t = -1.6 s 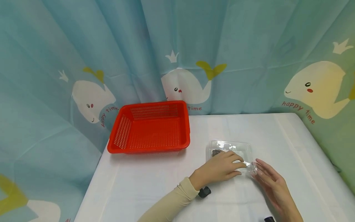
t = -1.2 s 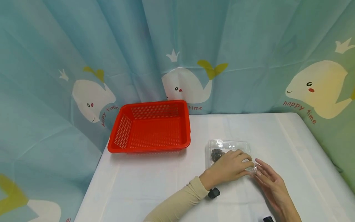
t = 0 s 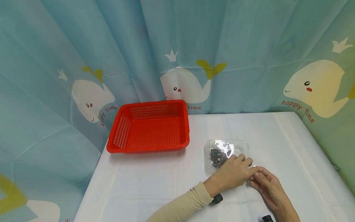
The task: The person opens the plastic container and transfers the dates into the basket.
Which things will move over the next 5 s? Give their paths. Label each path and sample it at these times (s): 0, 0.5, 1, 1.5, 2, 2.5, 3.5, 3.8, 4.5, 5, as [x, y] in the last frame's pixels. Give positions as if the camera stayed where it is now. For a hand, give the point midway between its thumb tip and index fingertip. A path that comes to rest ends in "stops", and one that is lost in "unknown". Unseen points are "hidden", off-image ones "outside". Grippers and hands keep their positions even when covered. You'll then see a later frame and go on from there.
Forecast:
left hand: [254, 171] [253, 171] [255, 172] [257, 170] [256, 170] [246, 169] [220, 169] [215, 169] stops

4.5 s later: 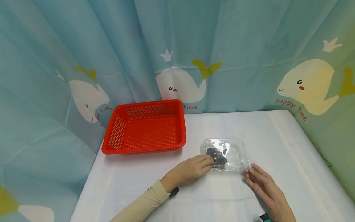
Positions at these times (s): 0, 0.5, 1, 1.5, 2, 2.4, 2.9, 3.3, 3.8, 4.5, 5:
clear plastic clamshell container: [225, 155] [225, 154] [225, 155] [225, 154] [225, 153] [225, 150] [224, 147] stops
left hand: [209, 167] [210, 167] [211, 165] [210, 159] [208, 136] [208, 128] [203, 124] [202, 130] [202, 133] [203, 138] [214, 142]

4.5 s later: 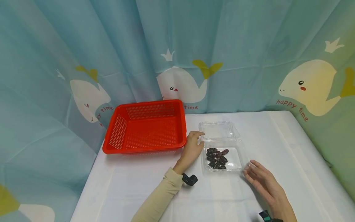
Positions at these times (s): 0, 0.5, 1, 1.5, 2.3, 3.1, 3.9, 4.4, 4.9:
dark brown date: [217, 154] [217, 154] [217, 154] [222, 154] [227, 155] [233, 154] [220, 137] [201, 122] [184, 114]
left hand: [204, 138] [215, 142] [224, 152] [223, 157] [227, 160] [233, 155] [222, 138] [202, 123] [184, 113]

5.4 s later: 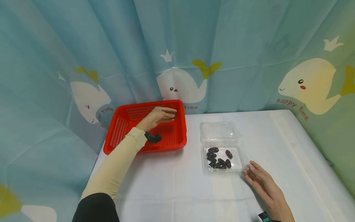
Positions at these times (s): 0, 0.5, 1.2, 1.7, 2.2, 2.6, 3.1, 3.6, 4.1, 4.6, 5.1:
left hand: [174, 113] [172, 116] [171, 118] [173, 120] [173, 115] [176, 115] [180, 118] [198, 133] [209, 151] [219, 156] [225, 157]

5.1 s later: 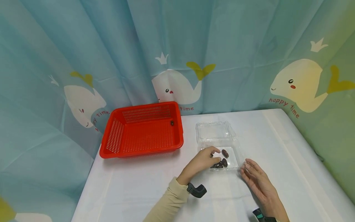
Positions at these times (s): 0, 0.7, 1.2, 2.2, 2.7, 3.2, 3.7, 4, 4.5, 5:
dark brown date: hidden hidden hidden hidden hidden [225, 161] [228, 155] [223, 148] [208, 133] [194, 121]
left hand: [221, 157] [226, 161] [223, 157] [223, 166] [225, 166] [227, 164] [227, 156] [223, 149] [208, 135] [194, 123]

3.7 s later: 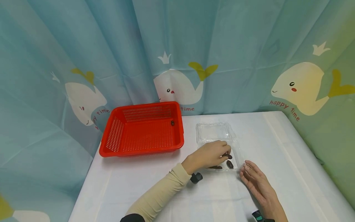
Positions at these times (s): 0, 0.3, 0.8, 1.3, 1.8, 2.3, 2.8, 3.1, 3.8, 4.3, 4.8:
dark brown date: [228, 156] [224, 149] [209, 133] [196, 122] [185, 113] [175, 111] [170, 112] [169, 116] [167, 123] stops
left hand: [227, 157] [223, 150] [209, 135] [195, 123] [183, 114] [175, 110] [170, 110] [169, 113] [166, 121] stops

